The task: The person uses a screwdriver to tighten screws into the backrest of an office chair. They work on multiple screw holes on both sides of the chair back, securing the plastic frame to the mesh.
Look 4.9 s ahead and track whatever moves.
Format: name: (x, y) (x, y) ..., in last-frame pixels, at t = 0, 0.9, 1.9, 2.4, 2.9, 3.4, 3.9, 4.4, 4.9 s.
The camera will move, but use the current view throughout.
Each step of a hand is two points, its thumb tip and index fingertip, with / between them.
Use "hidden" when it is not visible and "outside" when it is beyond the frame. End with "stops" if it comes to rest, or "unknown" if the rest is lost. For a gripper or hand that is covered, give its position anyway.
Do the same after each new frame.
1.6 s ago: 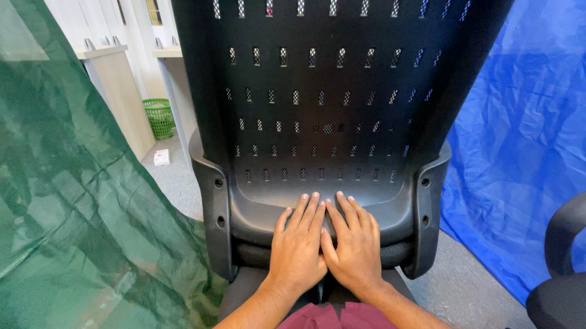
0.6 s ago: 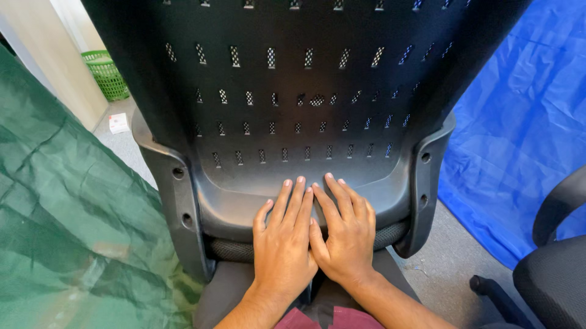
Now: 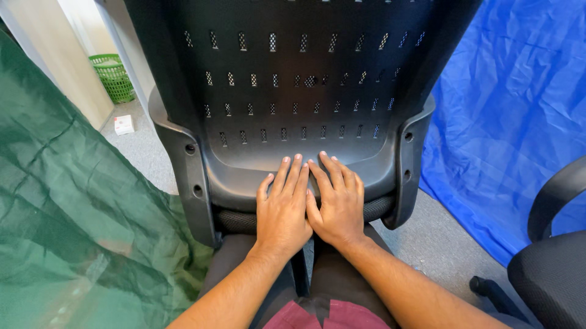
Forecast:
black-handled screwdriver: hidden hidden outside outside outside outside outside (481, 185) (430, 171)
left hand: (306, 197)/(304, 164) (314, 211)/(305, 165) (470, 218)/(473, 154) (545, 255)/(554, 187) (570, 294)/(575, 231) (566, 298)/(575, 240) (530, 264)/(534, 209) (462, 226)/(455, 197) (299, 146)/(306, 121)
right hand: (309, 192)/(313, 162) (314, 197)/(317, 164) (475, 193)/(478, 166) (559, 228)/(566, 204) outside outside outside (461, 192)/(466, 176) (410, 170)/(419, 163)

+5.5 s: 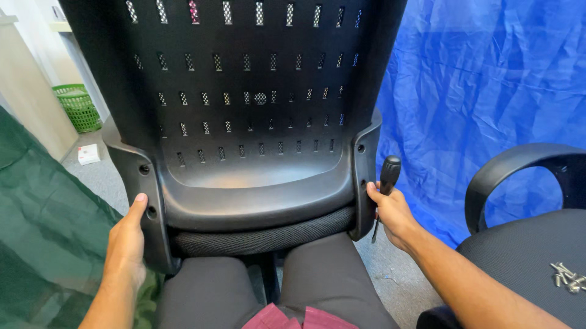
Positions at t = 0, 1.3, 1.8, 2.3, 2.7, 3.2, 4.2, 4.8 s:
black perforated chair backrest: (260, 99) (264, 83) (263, 78) (258, 81) (254, 85) (258, 86) stops
black-handled screwdriver: (385, 190) (399, 186) (402, 185) (459, 158) (447, 160) (423, 172) (413, 178) (413, 173)
left hand: (141, 198)/(147, 211) (142, 193)/(163, 205) (145, 186)/(160, 196) (300, 168)/(292, 141) (370, 158)/(361, 128) (380, 157)/(384, 144) (376, 156)/(361, 142) (375, 153)/(356, 155)
right hand: (369, 184)/(364, 191) (385, 180)/(374, 182) (386, 176)/(377, 184) (440, 145)/(433, 160) (436, 160)/(428, 148) (406, 179)/(403, 160) (427, 182)/(407, 182) (421, 182)/(410, 168)

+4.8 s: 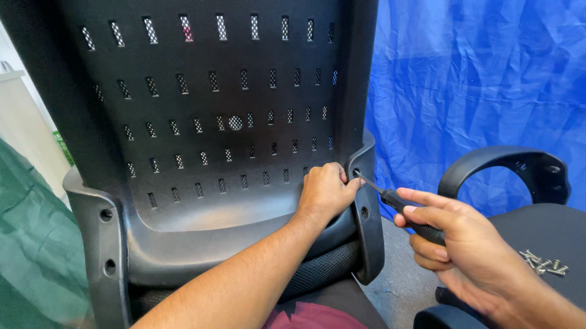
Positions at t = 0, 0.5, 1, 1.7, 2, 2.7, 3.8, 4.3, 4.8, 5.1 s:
black-handled screwdriver: (403, 205) (400, 205) (400, 206) (394, 207) (396, 210) (399, 203) (397, 200) (396, 203) (408, 188) (410, 183)
left hand: (362, 180)/(342, 184) (361, 183)/(343, 187) (362, 182)/(343, 186) (361, 183)/(344, 184) (362, 183)/(343, 186) (362, 182)/(342, 186) (359, 182)/(342, 184) (385, 183)/(385, 196) (382, 172)/(388, 176) (390, 167)/(398, 179)
right hand: (413, 212)/(399, 196) (417, 228)/(397, 196) (412, 216)/(395, 210) (392, 228)/(377, 195) (403, 216)/(384, 200) (409, 227)/(388, 190) (400, 203)/(387, 192) (406, 219)/(407, 196) (438, 215)/(438, 192) (444, 211)/(421, 177)

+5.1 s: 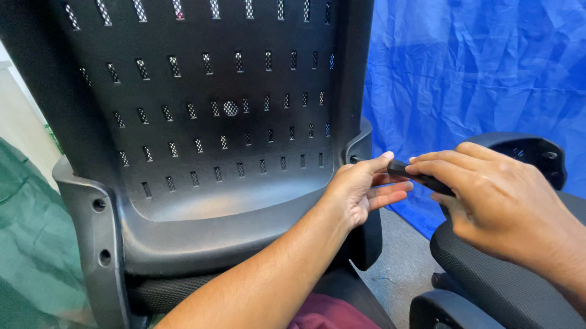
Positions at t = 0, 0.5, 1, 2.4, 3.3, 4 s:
black-handled screwdriver: (406, 172) (411, 174) (413, 165) (410, 175) (406, 184) (400, 187)
left hand: (387, 157)/(394, 169) (396, 152)/(400, 159) (389, 155)/(400, 158) (396, 157)/(402, 161) (398, 159)/(402, 167) (403, 164)/(403, 175)
right hand: (439, 198)/(417, 164) (441, 189)/(410, 161) (433, 173)/(449, 144) (418, 194)/(428, 164) (419, 207)/(421, 169) (424, 219)/(400, 191)

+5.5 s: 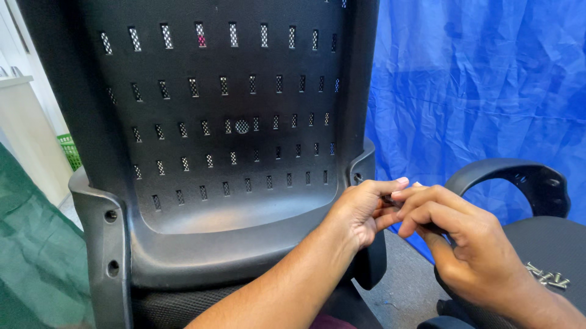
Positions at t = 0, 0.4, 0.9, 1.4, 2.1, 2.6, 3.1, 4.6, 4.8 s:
black-handled screwdriver: (403, 204) (407, 193) (403, 200) (407, 183) (405, 182) (407, 192) (409, 187) (407, 195) (409, 189)
left hand: (404, 180)/(408, 188) (396, 177)/(405, 178) (407, 174)/(403, 189) (395, 164)/(401, 170) (389, 171)/(393, 175) (397, 168)/(401, 173) (401, 174)/(402, 181) (399, 176)/(398, 181) (395, 176)/(400, 180)
right hand: (413, 228)/(404, 223) (415, 192)/(427, 176) (425, 218)/(409, 216) (417, 195)/(426, 174) (414, 184)/(433, 170) (420, 208)/(402, 184) (423, 198)/(422, 180) (427, 211)/(413, 190) (419, 199)/(431, 171)

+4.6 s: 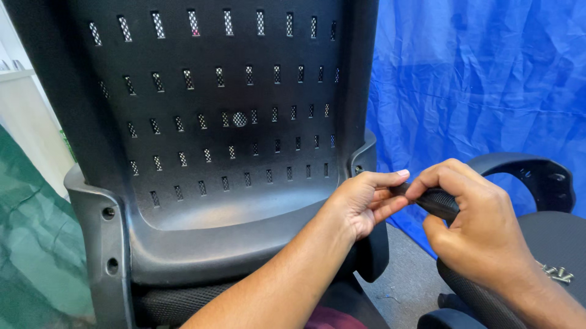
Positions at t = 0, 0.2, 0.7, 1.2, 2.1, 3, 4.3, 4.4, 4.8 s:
left hand: (403, 174)/(402, 179) (399, 174)/(404, 178) (395, 170)/(405, 173) (395, 185)/(392, 176) (407, 173)/(412, 180) (392, 179)/(397, 168) (389, 171)/(401, 166) (390, 173)/(401, 174) (398, 160)/(402, 167)
right hand: (431, 210)/(418, 188) (423, 197)/(436, 169) (422, 207)/(422, 188) (417, 207)/(426, 185) (417, 201)/(420, 177) (422, 196)/(409, 187) (414, 189)/(406, 166) (418, 205)/(407, 182) (418, 206)/(437, 174)

